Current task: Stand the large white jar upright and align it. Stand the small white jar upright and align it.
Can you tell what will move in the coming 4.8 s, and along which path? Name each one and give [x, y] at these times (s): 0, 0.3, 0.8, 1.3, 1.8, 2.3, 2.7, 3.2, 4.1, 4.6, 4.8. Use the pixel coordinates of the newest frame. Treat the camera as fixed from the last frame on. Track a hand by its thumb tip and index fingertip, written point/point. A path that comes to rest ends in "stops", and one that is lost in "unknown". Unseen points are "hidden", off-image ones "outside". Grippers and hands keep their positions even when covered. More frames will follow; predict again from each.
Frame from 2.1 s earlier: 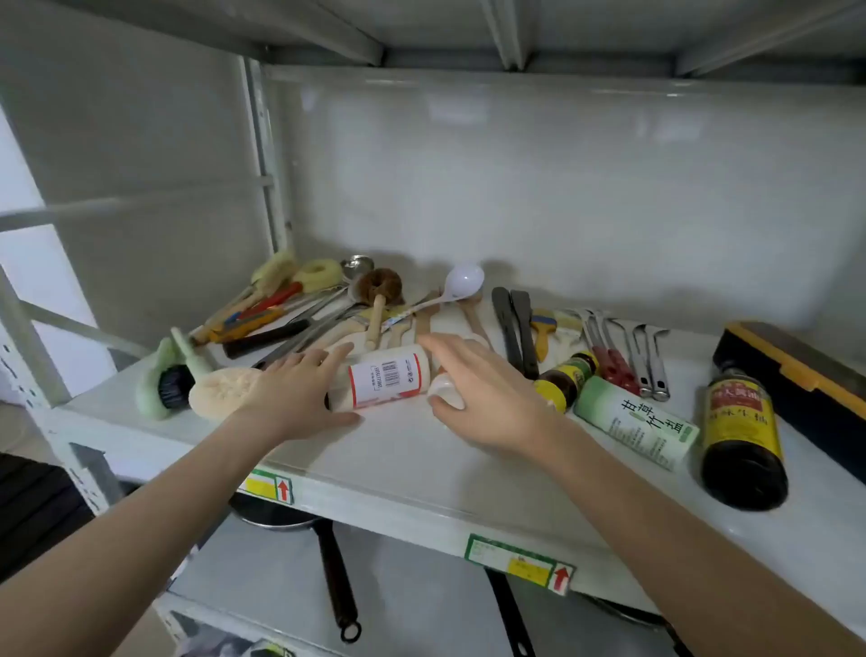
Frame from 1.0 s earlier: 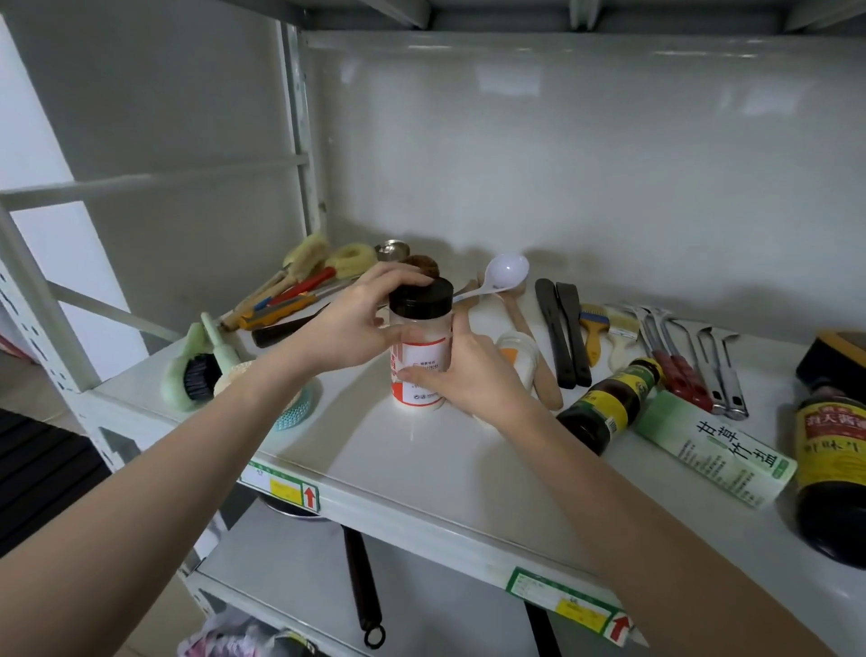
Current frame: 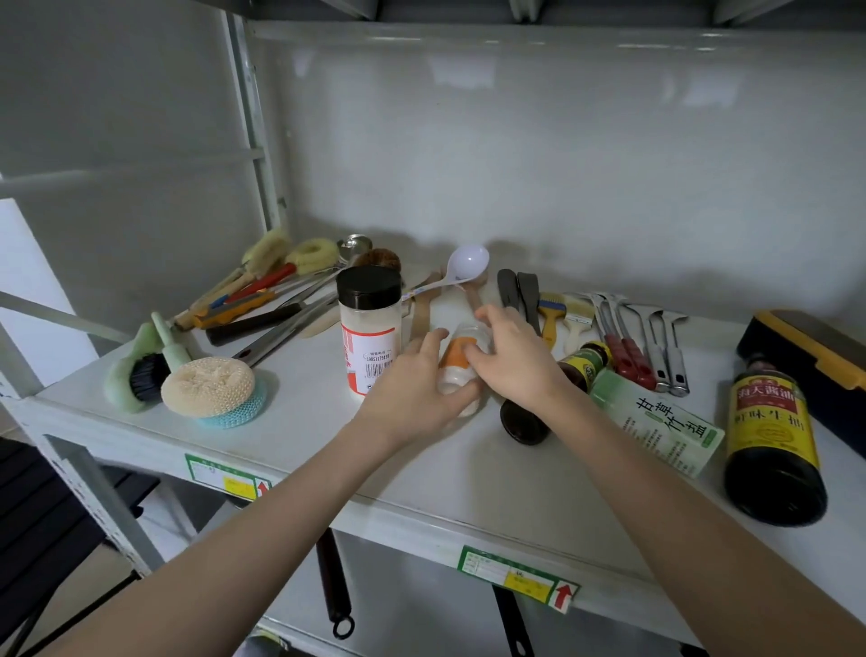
small white jar with orange label: [460, 360] [447, 376] [447, 376] [447, 376] [447, 376] [447, 376] [447, 376] [466, 358] [473, 355] [469, 351] [466, 350]
left hand: [479, 376]/[446, 328] [393, 306]/[390, 249] [394, 376]/[374, 322] [394, 388]/[379, 329] [395, 378]/[378, 334] [398, 370]/[361, 299] [413, 311]/[414, 286] [487, 366]/[447, 341] [476, 393]/[457, 331] [476, 400]/[447, 346] [478, 398]/[445, 347]
right hand: [466, 339]/[472, 310] [396, 333]/[403, 289] [349, 306]/[363, 268] [366, 308]/[367, 276] [360, 313]/[359, 267] [368, 309]/[383, 248] [449, 319]/[447, 280] [466, 338]/[478, 317] [475, 368]/[472, 300] [463, 342]/[467, 293] [464, 342]/[465, 295]

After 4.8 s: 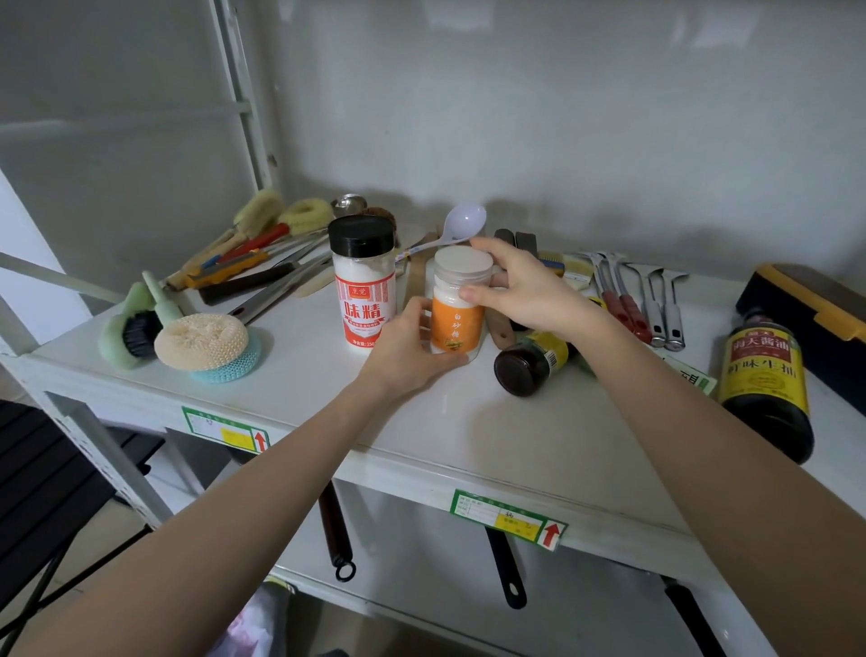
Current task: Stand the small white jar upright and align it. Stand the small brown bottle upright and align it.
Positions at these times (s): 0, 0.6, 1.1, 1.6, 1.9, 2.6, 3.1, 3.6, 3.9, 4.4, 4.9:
small brown bottle with yellow cap: [541, 355] [541, 355] [541, 355] [568, 341] [562, 339] [572, 317] [577, 299] [566, 303] stops
left hand: [472, 352]/[439, 303] [476, 347]/[440, 282] [519, 274]/[512, 232] [578, 375]/[544, 322] [571, 359]/[543, 309] [569, 348]/[551, 320] [591, 382]/[558, 305] [558, 373]/[544, 315] [577, 380]/[553, 318] [576, 369]/[544, 302] [570, 366]/[539, 318]
right hand: [457, 294]/[458, 247] [464, 292]/[473, 235] [548, 265]/[555, 224] [575, 334]/[577, 307] [570, 338]/[568, 318] [571, 295]/[586, 269] [543, 287]/[596, 256] [548, 339]/[557, 277] [545, 343]/[562, 282] [546, 347]/[566, 285] [548, 351]/[565, 289]

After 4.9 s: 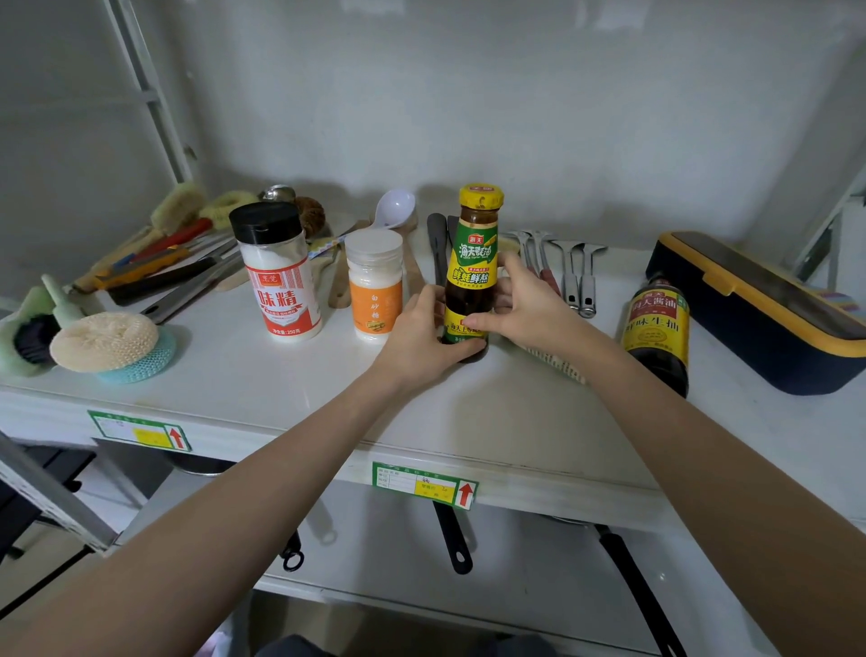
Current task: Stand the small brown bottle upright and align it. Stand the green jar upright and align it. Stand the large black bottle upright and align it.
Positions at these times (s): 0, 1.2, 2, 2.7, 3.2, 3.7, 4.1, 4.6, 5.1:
green and white jar: [552, 362] [560, 344] [587, 323] [576, 322] stops
large black bottle with yellow label: [656, 332] [656, 332] [656, 332] [656, 332] [656, 332] [656, 332] [670, 347] [673, 337] [694, 294]
left hand: [482, 337]/[454, 294] [534, 359]/[526, 338] [598, 373]/[554, 271] [572, 375]/[548, 304] [571, 371]/[547, 311] [558, 359]/[548, 340] [689, 403]/[636, 345] [707, 372]/[649, 343] [722, 392]/[660, 303]
right hand: [459, 324]/[475, 264] [543, 336]/[550, 291] [554, 335]/[594, 267] [575, 309]/[582, 260] [574, 305]/[583, 253] [624, 307]/[630, 256] [683, 328]/[705, 310] [663, 318]/[680, 330] [675, 317]/[713, 276]

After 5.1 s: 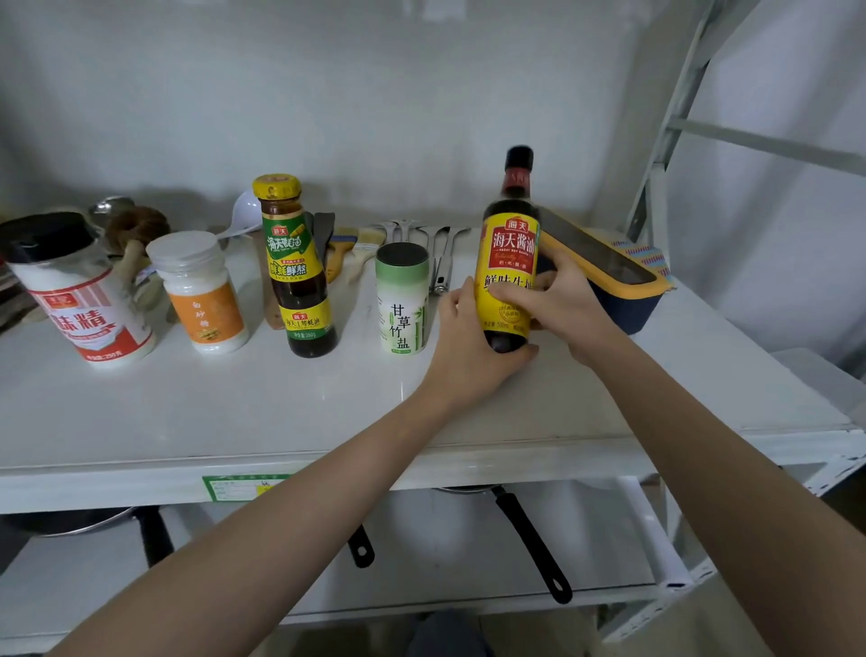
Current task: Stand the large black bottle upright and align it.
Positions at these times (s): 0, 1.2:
large black bottle with yellow label: [507, 260] [514, 236]
right hand: [488, 283]/[524, 242] [484, 316]/[514, 246]

